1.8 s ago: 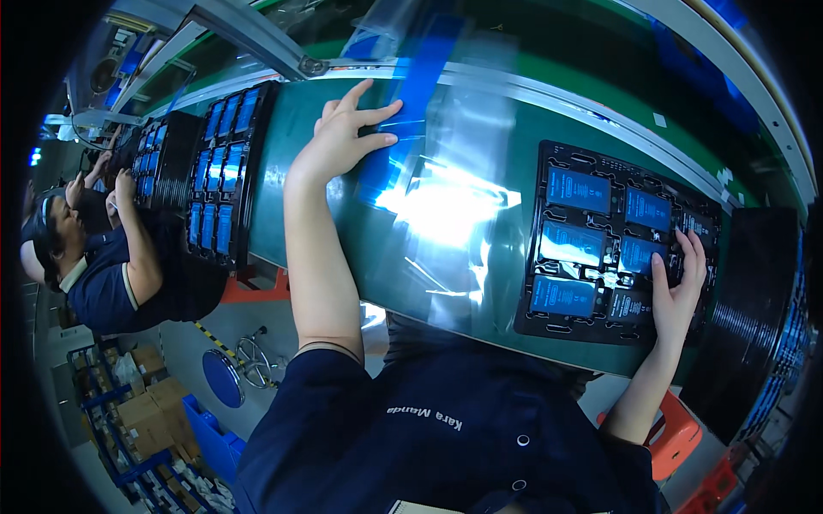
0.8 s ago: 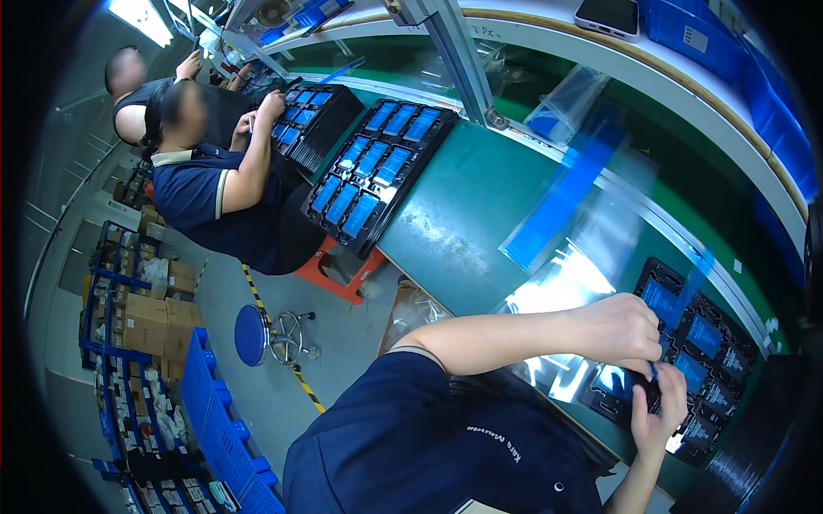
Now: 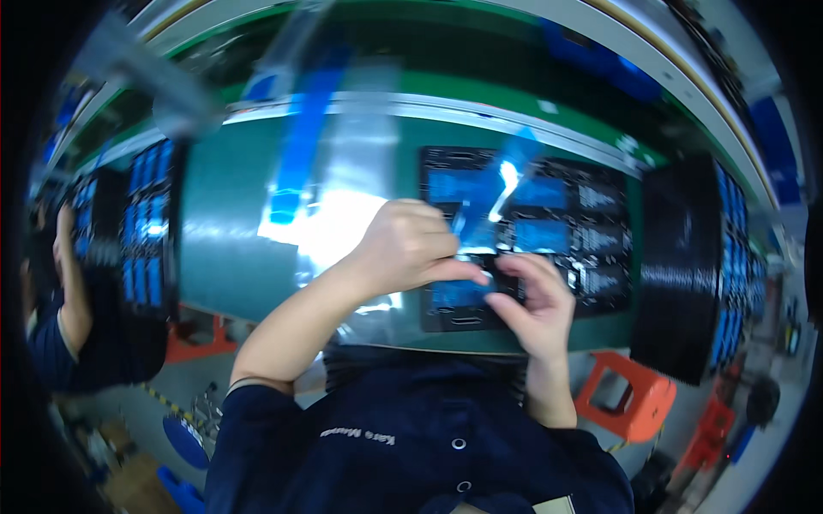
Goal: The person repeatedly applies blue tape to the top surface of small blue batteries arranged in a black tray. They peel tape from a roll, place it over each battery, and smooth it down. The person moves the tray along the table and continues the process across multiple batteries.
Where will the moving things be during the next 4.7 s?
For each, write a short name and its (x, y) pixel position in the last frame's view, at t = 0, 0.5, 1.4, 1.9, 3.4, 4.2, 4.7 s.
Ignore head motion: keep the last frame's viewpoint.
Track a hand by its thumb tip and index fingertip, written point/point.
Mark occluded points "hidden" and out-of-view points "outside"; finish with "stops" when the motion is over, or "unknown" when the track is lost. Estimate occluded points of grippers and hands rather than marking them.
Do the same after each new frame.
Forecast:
clear backing strip for blue films: (486, 203) (497, 205) (465, 207) (464, 209) (463, 216) (479, 233) (473, 246)
blue film piece: hidden (470, 279) (538, 287) (541, 289) (537, 288) (534, 288) (518, 289)
left hand: (475, 284)/(436, 261) (474, 274)/(447, 259) (451, 216)/(454, 205) (450, 217)/(456, 205) (451, 219)/(454, 208) (456, 247)/(479, 216) (471, 271)/(495, 238)
right hand: (492, 296)/(504, 264) (490, 290)/(494, 279) (565, 291)/(572, 272) (563, 298)/(571, 282) (562, 290)/(568, 276) (541, 289)/(556, 256) (498, 270)/(504, 253)

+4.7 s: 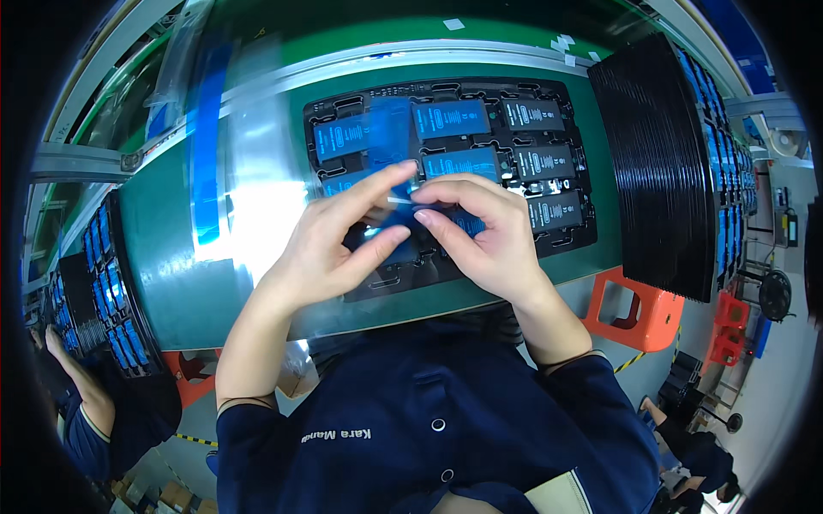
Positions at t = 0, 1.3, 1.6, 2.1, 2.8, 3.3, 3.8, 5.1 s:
clear backing strip for blue films: (390, 199) (372, 195) (375, 192) (374, 192) (389, 198) (358, 239) (379, 225) (389, 217)
blue film piece: (401, 234) (529, 116) stops
blue film piece: hidden hidden hidden hidden hidden (398, 217) (495, 205) (538, 164)
left hand: (395, 228)/(408, 183) (323, 180)/(351, 203) (321, 184)/(353, 207) (323, 185)/(351, 206) (372, 225)/(382, 189) (383, 226)/(388, 208) (364, 210)/(369, 216) (351, 185)/(361, 205)
right hand: (426, 217)/(426, 197) (556, 114)/(560, 101) (554, 115)/(558, 103) (551, 116)/(556, 102) (509, 156)/(519, 107) (411, 229)/(411, 202) (533, 207)/(537, 191) (560, 162)/(567, 150)

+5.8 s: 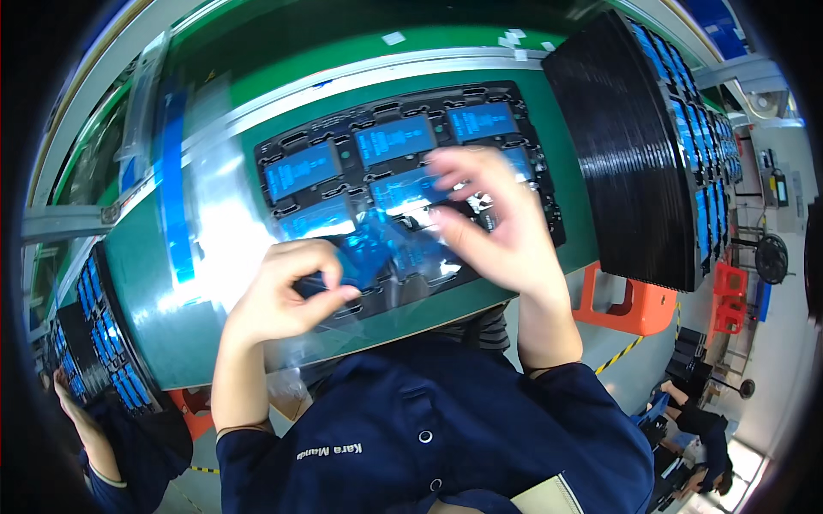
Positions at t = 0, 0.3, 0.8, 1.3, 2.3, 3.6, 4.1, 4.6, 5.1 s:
clear backing strip for blue films: (360, 263) (342, 279) (339, 297) (299, 298) (264, 289) stops
blue film piece: (364, 254) (345, 266) (327, 281) (315, 291) (518, 220) (519, 219) (521, 294) stops
left hand: (351, 289)/(325, 286) (346, 262)/(353, 219) (352, 251)/(360, 233) (321, 232)/(318, 230) (430, 288)/(405, 210) (491, 276)/(487, 228) (502, 312)/(503, 250) (395, 312)/(349, 250) (378, 299)/(326, 244)
right hand: (447, 217)/(446, 163) (378, 247)/(362, 188) (378, 243)/(368, 218) (376, 278)/(362, 273) (536, 207)/(538, 185) (534, 218)/(540, 188) (547, 225)/(552, 189) (561, 279)/(563, 260) (592, 296)/(594, 282)

